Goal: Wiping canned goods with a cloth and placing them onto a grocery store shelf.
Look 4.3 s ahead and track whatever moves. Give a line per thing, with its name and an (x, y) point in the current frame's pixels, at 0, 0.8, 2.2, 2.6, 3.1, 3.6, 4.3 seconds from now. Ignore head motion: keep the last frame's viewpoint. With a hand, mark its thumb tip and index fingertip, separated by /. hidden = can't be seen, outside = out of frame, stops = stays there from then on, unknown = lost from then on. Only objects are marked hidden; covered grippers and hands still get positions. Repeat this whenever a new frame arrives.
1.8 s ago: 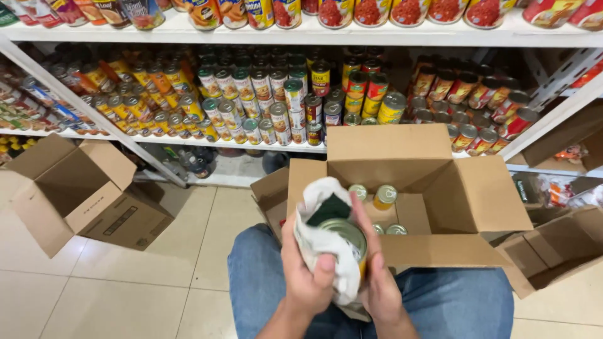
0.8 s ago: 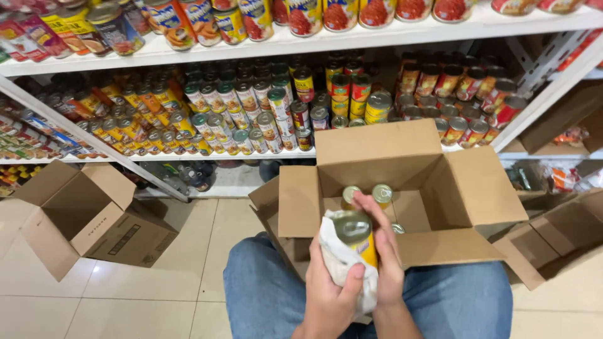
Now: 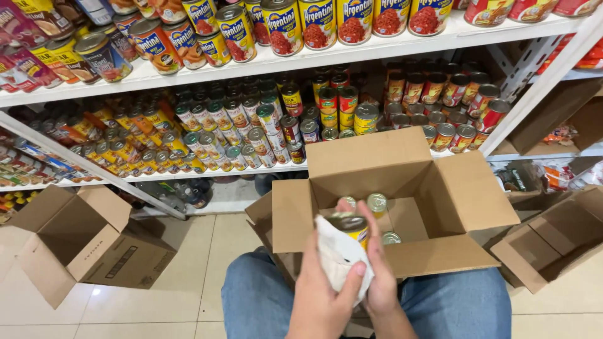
white cleaning cloth: (339, 256) (325, 265) (364, 286) (348, 284) (318, 259) (335, 271) (341, 281)
yellow Argentina can: (351, 234) (350, 249) (388, 259) (365, 269) (339, 286) (361, 259) (373, 268)
left hand: (360, 268)/(321, 226) (356, 282)/(312, 253) (374, 336)/(344, 262) (335, 283)/(326, 240) (316, 259)/(294, 220) (348, 287)/(314, 235) (358, 298)/(335, 236)
right hand: (380, 238)/(364, 204) (375, 260)/(372, 222) (415, 256)/(383, 229) (399, 267)/(359, 215) (358, 279)/(334, 218) (402, 254)/(342, 222) (404, 243)/(337, 218)

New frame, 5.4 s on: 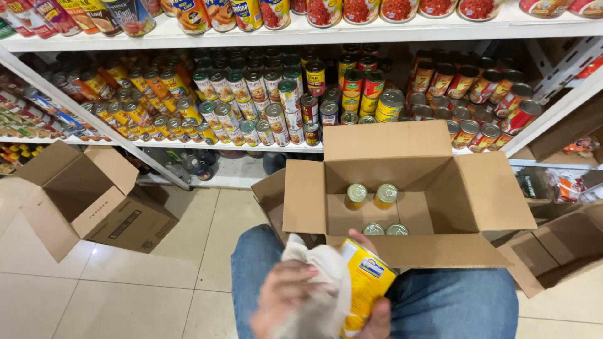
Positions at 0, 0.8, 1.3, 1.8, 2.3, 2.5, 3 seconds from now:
white cleaning cloth: (318, 287) (301, 257) (327, 247) (342, 256) (324, 236) (341, 270) (352, 267)
yellow Argentina can: (364, 285) (341, 263) (329, 293) (359, 304) (348, 255) (358, 242) (368, 238)
left hand: (306, 300)/(308, 285) (308, 256)/(292, 238) (344, 267)/(334, 243) (346, 296)/(347, 256) (324, 244)/(314, 220) (343, 256)/(336, 234) (381, 272)/(356, 230)
right hand: (398, 301)/(360, 235) (356, 257)/(336, 217) (333, 270)/(320, 250) (366, 286)/(340, 252) (345, 258)/(344, 216) (364, 244)/(368, 198) (400, 214)/(394, 207)

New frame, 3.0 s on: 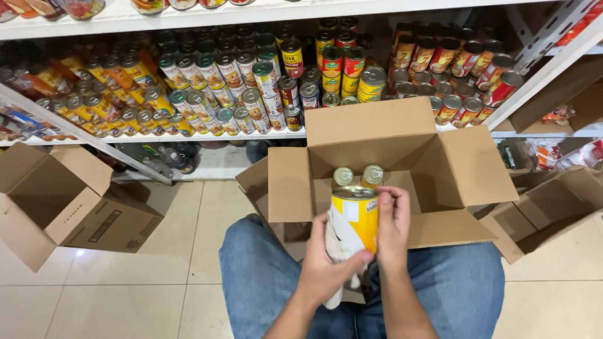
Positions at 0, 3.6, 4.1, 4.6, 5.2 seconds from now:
white cleaning cloth: (341, 252) hidden hidden hidden (332, 225)
yellow Argentina can: (355, 221) outside outside hidden hidden
right hand: (387, 195)/(381, 188) outside outside (377, 63)/(373, 60) (358, 209)/(375, 191)

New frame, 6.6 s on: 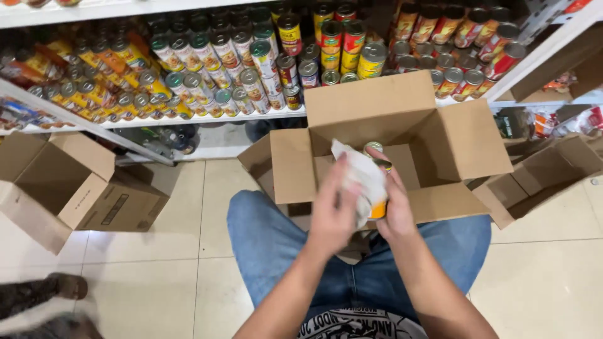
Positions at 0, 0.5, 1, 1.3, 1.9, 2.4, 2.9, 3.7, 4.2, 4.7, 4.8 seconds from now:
white cleaning cloth: (360, 181) (382, 197) (392, 218) (380, 213) (365, 214) (360, 214) (330, 208) (368, 217) (355, 219) (356, 215) (355, 211)
yellow Argentina can: (379, 191) (386, 237) (406, 201) (396, 207) (382, 197) (380, 204) (351, 217) (383, 194) (366, 203) stops
left hand: (345, 181)/(344, 159) (386, 219)/(362, 179) (410, 247)/(379, 198) (378, 231)/(356, 189) (371, 232)/(349, 192) (364, 228)/(346, 183) (345, 235)/(314, 184) (382, 233)/(353, 190) (358, 226)/(340, 187) (350, 210)/(349, 178) (354, 222)/(347, 185)
right hand: (386, 168)/(369, 152) (400, 202)/(374, 175) (445, 194)/(405, 160) (428, 200)/(390, 173) (414, 194)/(384, 179) (411, 205)/(386, 183) (385, 222)/(359, 194) (410, 190)/(394, 173) (387, 198)/(380, 179) (391, 199)/(379, 187) (391, 200)/(382, 183)

